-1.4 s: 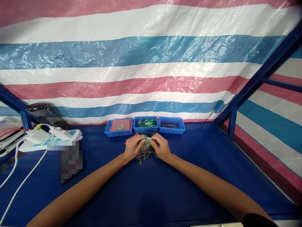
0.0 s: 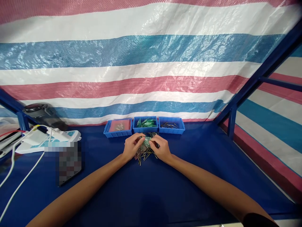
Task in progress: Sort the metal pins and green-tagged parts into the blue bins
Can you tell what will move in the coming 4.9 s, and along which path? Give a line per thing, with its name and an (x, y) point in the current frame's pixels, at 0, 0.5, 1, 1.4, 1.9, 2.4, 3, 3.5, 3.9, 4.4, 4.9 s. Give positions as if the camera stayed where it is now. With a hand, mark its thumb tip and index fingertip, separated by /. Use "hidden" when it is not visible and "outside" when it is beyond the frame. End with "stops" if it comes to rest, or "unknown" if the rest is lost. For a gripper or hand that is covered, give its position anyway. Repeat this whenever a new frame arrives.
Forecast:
small green plastic bag of parts: (147, 140) (147, 139) (147, 138) (145, 140) (147, 138) (139, 131) (144, 123) hidden hidden hidden hidden
thin metal pin: hidden hidden hidden hidden hidden hidden hidden hidden hidden (153, 160) (157, 167)
left hand: (144, 138)/(145, 136) (144, 138)/(144, 140) (146, 140)/(146, 141) (142, 139)/(143, 141) (144, 140)/(145, 139) (141, 132)/(140, 132) (143, 120)/(142, 124) (144, 146)/(145, 134) (146, 159)/(147, 139) (146, 155)/(146, 138) (143, 134)/(146, 131)
right hand: (150, 141)/(151, 145) (152, 140)/(150, 143) (150, 140)/(151, 143) (148, 142)/(151, 146) (151, 139)/(150, 143) (152, 139)/(148, 138) (152, 139)/(148, 140) (154, 133)/(151, 135) (157, 159)/(154, 137) (152, 151)/(151, 140) (154, 149)/(154, 143)

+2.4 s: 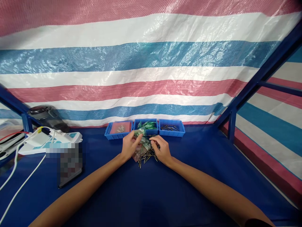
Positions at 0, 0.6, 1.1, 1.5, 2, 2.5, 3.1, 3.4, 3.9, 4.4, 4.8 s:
small green plastic bag of parts: (139, 133) (144, 126) hidden hidden hidden hidden hidden hidden hidden hidden hidden
thin metal pin: hidden hidden hidden hidden (153, 162) (158, 170) (158, 170) (158, 170) (158, 170) hidden hidden
left hand: (141, 135)/(141, 134) (143, 123)/(142, 126) (144, 148)/(145, 136) (146, 162)/(147, 141) (146, 158)/(147, 140) (144, 136)/(146, 134) (139, 135)/(142, 135) (140, 135)/(143, 136) (140, 135)/(143, 136) (140, 135)/(144, 136) (144, 136)/(147, 135)
right hand: (152, 141)/(149, 140) (152, 141)/(148, 142) (155, 136)/(151, 137) (157, 162)/(154, 139) (152, 153)/(151, 142) (154, 151)/(154, 146) (152, 177)/(155, 173) (153, 171)/(154, 171) (165, 173)/(160, 164) (157, 162)/(156, 161) (152, 138)/(150, 138)

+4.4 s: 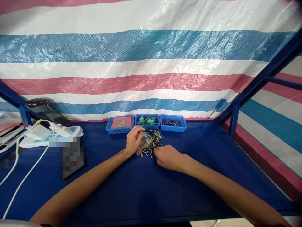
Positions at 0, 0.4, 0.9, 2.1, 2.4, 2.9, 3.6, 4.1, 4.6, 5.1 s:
left hand: (142, 130)/(145, 131) (146, 131)/(149, 130) (148, 135)/(149, 136) (147, 135)/(148, 134) (147, 135)/(147, 132) (148, 138)/(149, 136) (147, 137)/(150, 137) (147, 138)/(149, 140) (146, 135)/(149, 133) (143, 134)/(146, 133)
right hand: (158, 156)/(157, 156) (154, 133)/(151, 132) (153, 134)/(150, 136) (154, 135)/(151, 133) (150, 138)/(148, 139) (150, 138)/(149, 138) (153, 136)/(151, 141) (152, 139)/(150, 144) (152, 137)/(151, 142) (150, 138)/(156, 146)

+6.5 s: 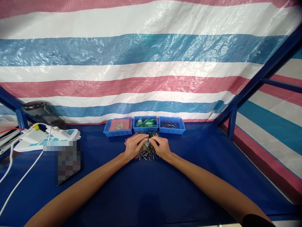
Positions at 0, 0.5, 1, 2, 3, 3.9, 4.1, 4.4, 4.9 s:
right hand: (150, 139)/(149, 143) (150, 140)/(152, 147) (152, 139)/(150, 143) (154, 139)/(150, 140) (152, 139)/(150, 143) (150, 140)/(148, 142) (150, 140)/(149, 145) (152, 140)/(148, 137) (153, 138)/(151, 139)

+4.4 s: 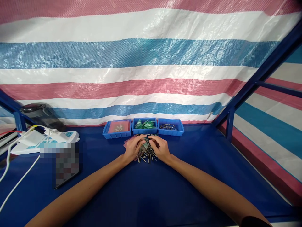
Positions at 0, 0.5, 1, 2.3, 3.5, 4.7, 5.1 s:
small bunch of dark metal pins: (155, 143) (157, 141) (154, 143) (166, 128) hidden (153, 141) (154, 140)
left hand: (145, 141)/(146, 136) (147, 141)/(147, 139) (141, 139)/(144, 137) (141, 138)/(144, 135) (127, 133)/(135, 130) (139, 143)/(140, 141) (139, 141)/(139, 142)
right hand: (151, 141)/(147, 138) (152, 139)/(150, 140) (149, 142)/(148, 145) (160, 125)/(158, 125) (165, 133)/(157, 130) (150, 141)/(149, 140) (151, 138)/(148, 139)

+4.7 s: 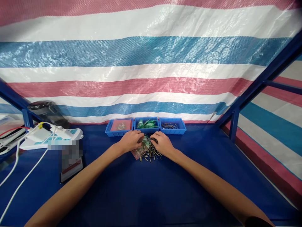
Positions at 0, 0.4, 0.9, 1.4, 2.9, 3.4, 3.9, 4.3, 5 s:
left hand: (141, 141)/(142, 140) (141, 139)/(141, 141) (147, 138)/(147, 137) (148, 139)/(148, 138) (148, 140)/(148, 135) (148, 139)/(149, 136) (148, 139)/(149, 133) stops
right hand: (152, 139)/(150, 138) (153, 137)/(150, 137) (154, 138)/(150, 138) (155, 137)/(152, 139) (150, 143)/(149, 146) (154, 140)/(151, 141) stops

